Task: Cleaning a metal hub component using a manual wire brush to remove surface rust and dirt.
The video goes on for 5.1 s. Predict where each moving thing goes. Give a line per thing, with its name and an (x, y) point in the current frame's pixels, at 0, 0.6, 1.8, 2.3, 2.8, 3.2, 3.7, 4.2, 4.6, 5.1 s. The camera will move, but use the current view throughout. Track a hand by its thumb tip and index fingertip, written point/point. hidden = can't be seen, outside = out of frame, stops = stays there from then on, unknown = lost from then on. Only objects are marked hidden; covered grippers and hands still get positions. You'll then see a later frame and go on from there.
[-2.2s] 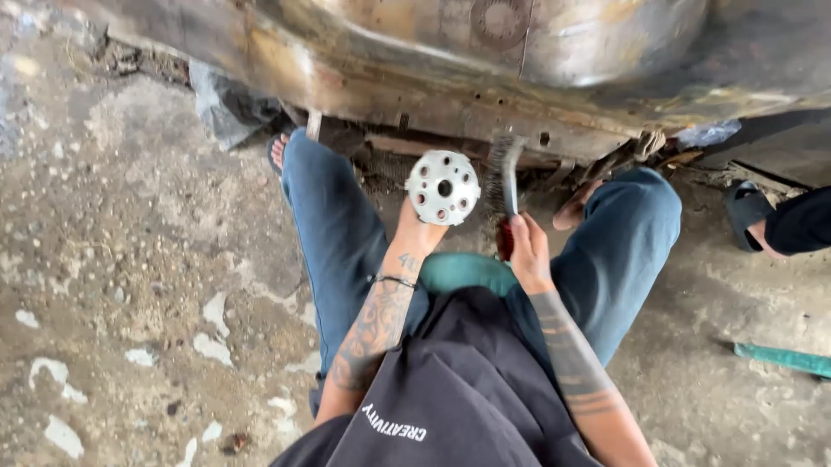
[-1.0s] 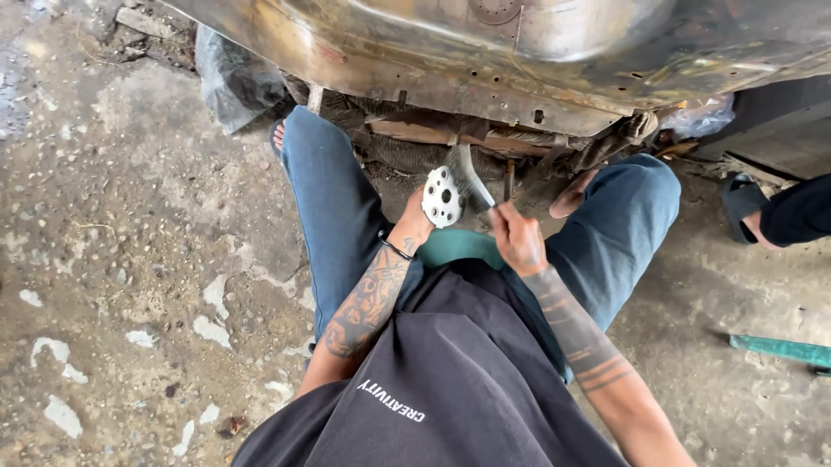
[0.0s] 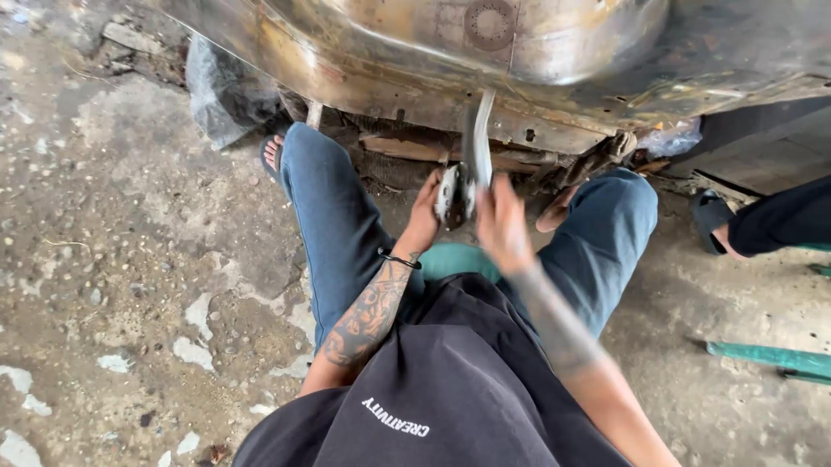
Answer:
round metal hub with holes: (453, 196) (456, 196) (497, 162) (524, 175) (550, 187) (558, 221) (564, 206) (434, 180) (440, 188) (444, 196)
wire brush with red handle: (480, 158) (484, 105) (597, 281) (581, 275) (563, 269) (588, 252) (565, 284) (529, 158) (503, 180) (477, 190)
left hand: (444, 182)/(448, 173) (443, 181)/(450, 189) (489, 165)/(497, 158) (548, 204)/(545, 214) (548, 175)/(550, 183) (542, 205)/(546, 203) (557, 194)/(561, 197) (429, 166)/(424, 176) (424, 181)/(436, 181) (438, 185)/(449, 177)
right hand: (490, 190)/(488, 199) (485, 149)/(483, 155) (593, 318)/(578, 298) unknown

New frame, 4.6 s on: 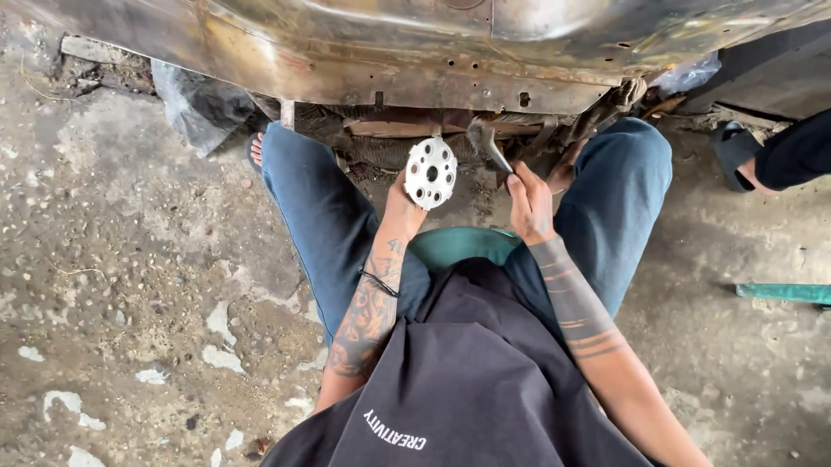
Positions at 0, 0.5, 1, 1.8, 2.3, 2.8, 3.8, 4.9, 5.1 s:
round metal hub with holes: (431, 174) (436, 181) (436, 188) (444, 187) (432, 182) (437, 186) (448, 185) (439, 180) (440, 181)
wire brush with red handle: (497, 156) (470, 171) (472, 171) (465, 198) (459, 189) (460, 202) (465, 192) (466, 172) (468, 170)
left hand: (412, 169)/(426, 166) (428, 171)/(439, 160) (431, 182)/(441, 169) (434, 182)/(443, 175) (422, 173)/(428, 171) (423, 178)/(431, 177) (437, 177)/(441, 172) (430, 175)/(436, 173) (428, 176)/(437, 172)
right hand: (508, 178)/(507, 186) (478, 189)/(485, 195) (484, 185)/(495, 197) (481, 194)/(493, 199) (476, 190)/(491, 200) (474, 197)/(489, 204) (479, 184)/(498, 201) (479, 179)/(497, 206) (480, 176)/(500, 207)

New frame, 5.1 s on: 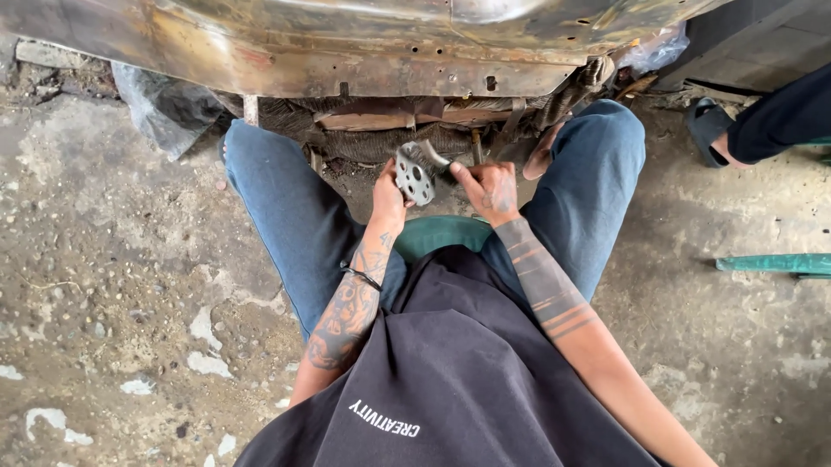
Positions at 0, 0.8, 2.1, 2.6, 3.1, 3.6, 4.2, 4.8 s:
wire brush with red handle: (440, 162) (441, 159) (440, 162) (436, 175) (434, 182) (433, 190) (432, 194) (435, 178)
right hand: (452, 167)/(474, 197) (453, 169)/(477, 197) (454, 170)/(471, 201) (443, 183)/(460, 202) (445, 179)/(464, 207) stops

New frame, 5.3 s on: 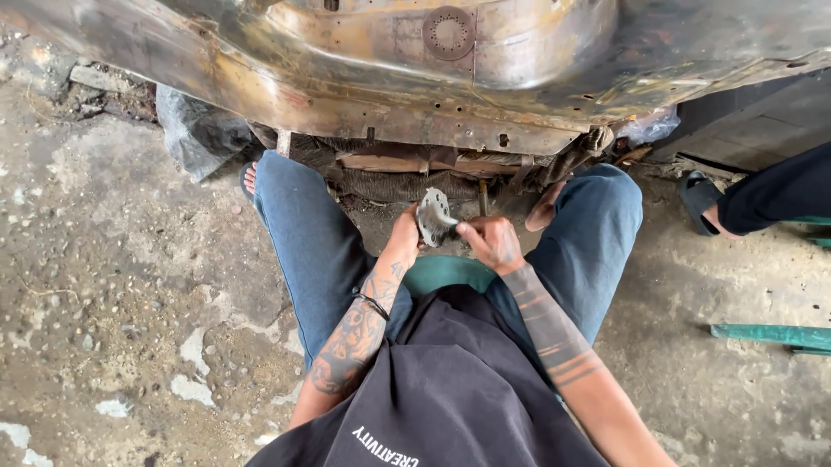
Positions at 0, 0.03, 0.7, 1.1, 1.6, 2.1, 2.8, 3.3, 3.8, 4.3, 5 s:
round metal hub with holes: (432, 217) (431, 217) (429, 231) (419, 237) (434, 253) (423, 265) (431, 282) (453, 295) (464, 297) (476, 300) (479, 302)
wire brush with red handle: (448, 222) (452, 208) (477, 184) (564, 220) (539, 248) (559, 246) (558, 247) (560, 243) (563, 248) (555, 251) (550, 248)
left hand: (420, 203)/(435, 213) (422, 203)/(431, 216) (420, 229)/(417, 239) (400, 245)/(396, 228) (413, 278)/(411, 253) (413, 288)/(399, 259) (415, 306)/(404, 271) (425, 319)/(429, 278) (436, 312)/(442, 277) (454, 311)/(460, 279) (458, 311)/(463, 281)
right hand: (460, 220)/(483, 244) (465, 214)/(486, 242) (498, 195)/(485, 217) (555, 234)/(535, 220) (545, 255)/(551, 258) (561, 256)/(562, 246) (562, 252)/(565, 251) (562, 248)/(569, 255) (564, 253)/(573, 265) (556, 255)/(559, 250) (556, 254)/(561, 247)

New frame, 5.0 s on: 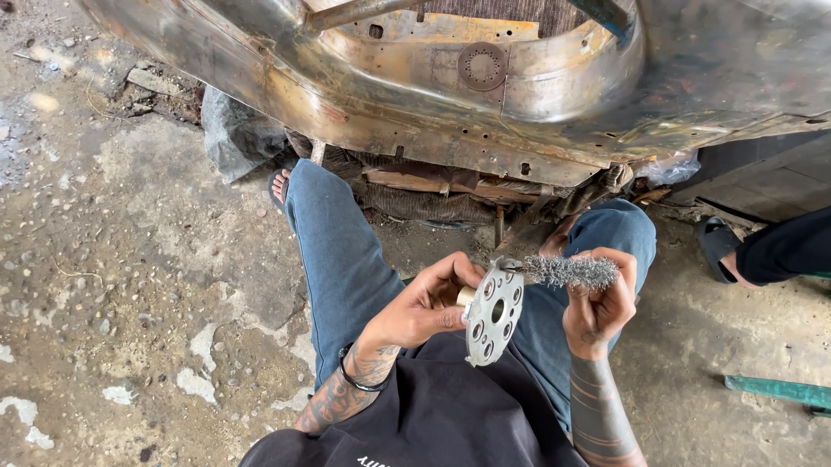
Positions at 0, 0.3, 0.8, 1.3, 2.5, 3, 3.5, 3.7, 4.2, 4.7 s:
round metal hub with holes: (493, 311) (494, 311) (491, 302) (478, 286) (452, 275) stops
wire brush with red handle: (565, 270) (567, 266) (562, 271) (581, 278) (559, 268) (557, 270) (563, 275) (565, 275) (570, 274) (555, 267)
left hand: (473, 318)/(480, 291) (474, 318)/(481, 291) (464, 315)/(471, 288) (455, 304)/(458, 275) (439, 300)/(433, 267) (442, 300)/(433, 270) (440, 304)/(428, 270) (439, 304)/(428, 272) (439, 303)/(428, 272) (440, 298)/(436, 268)

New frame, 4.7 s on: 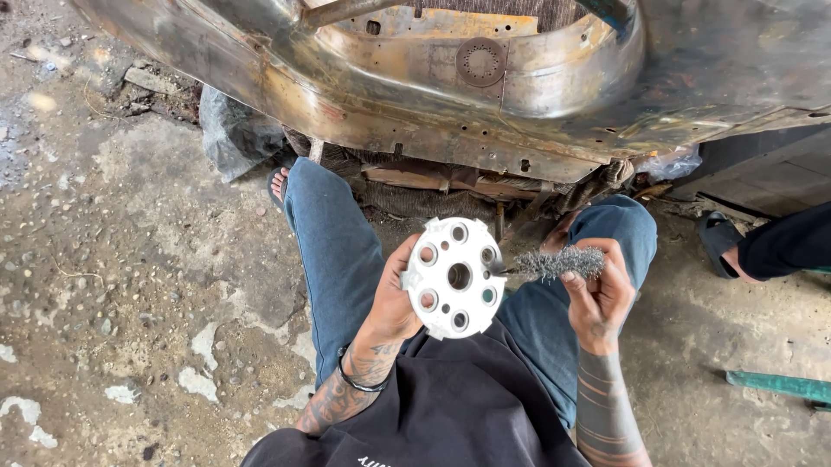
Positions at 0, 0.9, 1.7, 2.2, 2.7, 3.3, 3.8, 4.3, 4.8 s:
round metal hub with holes: (456, 276) (457, 280) (429, 217) (440, 225) (431, 220) (441, 223) (435, 224) (442, 227) (433, 220)
wire brush with red handle: (556, 265) (558, 263) (487, 256) (524, 215) (461, 227) (476, 224) (462, 230) (455, 246) (464, 226)
left hand: (440, 297)/(436, 267) (445, 301)/(430, 267) (411, 212)/(423, 202) (438, 212)/(439, 211) (430, 210)/(428, 223) (437, 211)/(442, 222) (433, 210)/(435, 226) (437, 213)/(429, 228) (430, 212)/(427, 225)
right hand: (566, 268)/(568, 266) (571, 264)/(574, 258) (494, 277)/(496, 288) (526, 229)/(515, 245) (476, 240)/(475, 257) (483, 242)/(484, 263) (473, 249)/(478, 267) (469, 251)/(473, 269) (473, 243)/(474, 262)

